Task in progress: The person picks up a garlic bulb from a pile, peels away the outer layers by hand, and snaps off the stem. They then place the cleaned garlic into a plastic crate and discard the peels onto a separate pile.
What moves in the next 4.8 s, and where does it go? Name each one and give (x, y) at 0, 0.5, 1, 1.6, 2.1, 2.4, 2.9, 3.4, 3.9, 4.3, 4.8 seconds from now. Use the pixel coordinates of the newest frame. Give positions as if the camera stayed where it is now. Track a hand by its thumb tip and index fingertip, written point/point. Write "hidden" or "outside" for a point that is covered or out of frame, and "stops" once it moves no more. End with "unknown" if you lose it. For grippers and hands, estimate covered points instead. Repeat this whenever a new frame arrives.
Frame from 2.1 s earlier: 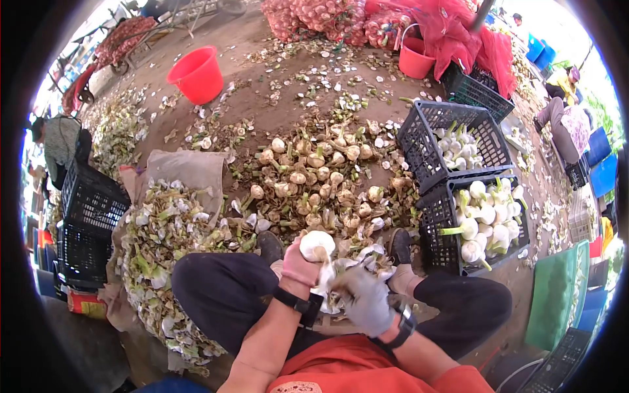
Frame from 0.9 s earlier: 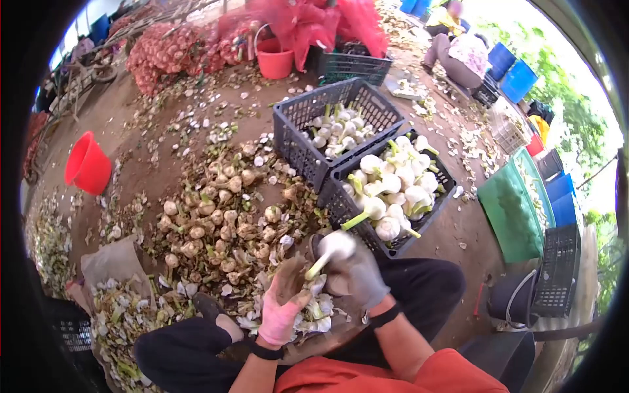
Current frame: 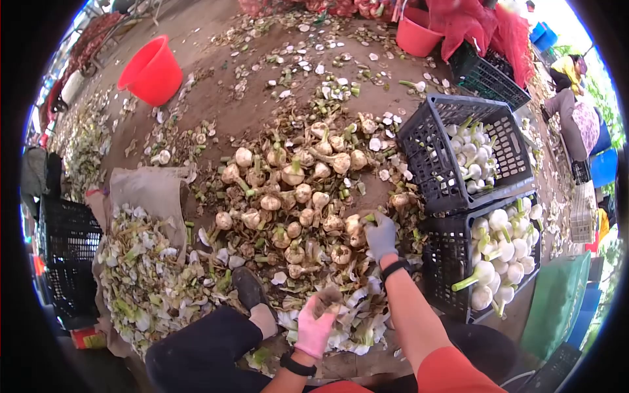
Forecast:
garlic bulb with green stem: (355, 224) (339, 330) (333, 353) (327, 355) (348, 357) (344, 367) (344, 363) (363, 382) (374, 341) hidden hidden
garlic bulb with short stem: hidden hidden hidden hidden hidden hidden hidden hidden hidden (341, 251) (369, 280)
left hand: (338, 309)/(333, 290) (337, 347)/(331, 325) (341, 381)/(324, 348) (346, 383)/(326, 347) (351, 392)/(346, 352) (333, 385)/(346, 351) (352, 392)/(336, 335) outside/(354, 340) (383, 355)/(371, 313) (343, 265)/(340, 242) (350, 286)/(351, 276)
right hand: (364, 226)/(363, 215) (351, 324)/(347, 299) (356, 358)/(354, 344) (363, 359)/(363, 348) (379, 351)/(373, 332) (362, 361)/(361, 354) (365, 353)/(359, 342) (375, 336)/(371, 327) (395, 338)/(384, 320) (548, 265)/(554, 257) (438, 310)/(435, 299)

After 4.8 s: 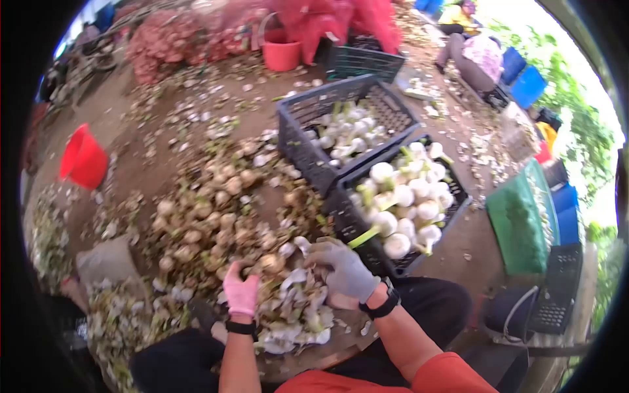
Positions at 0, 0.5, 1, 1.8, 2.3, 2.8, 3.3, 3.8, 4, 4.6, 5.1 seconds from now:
garlic bulb with short stem: (268, 263) (270, 327) (250, 332) (249, 330) (261, 332) (256, 341) (267, 334) (268, 347) (286, 353) (333, 270) hidden
left hand: (254, 273)/(252, 265) (275, 342)/(251, 317) (263, 344)/(238, 319) (258, 339)/(246, 316) (265, 353)/(253, 318) (243, 341)/(253, 319) (252, 357)/(248, 313) (285, 359)/(251, 307) (295, 364)/(255, 307) (279, 285)/(261, 259) (251, 240)/(235, 231)
right hand: (328, 267)/(314, 256) (265, 317)/(260, 310) (254, 325)/(242, 309) (274, 323)/(263, 309) (280, 320)/(271, 309) (274, 331)/(265, 324) (289, 318)/(280, 310) (278, 338)/(276, 333) (293, 318)/(293, 311) (339, 261)/(333, 249) (450, 174)/(457, 165)

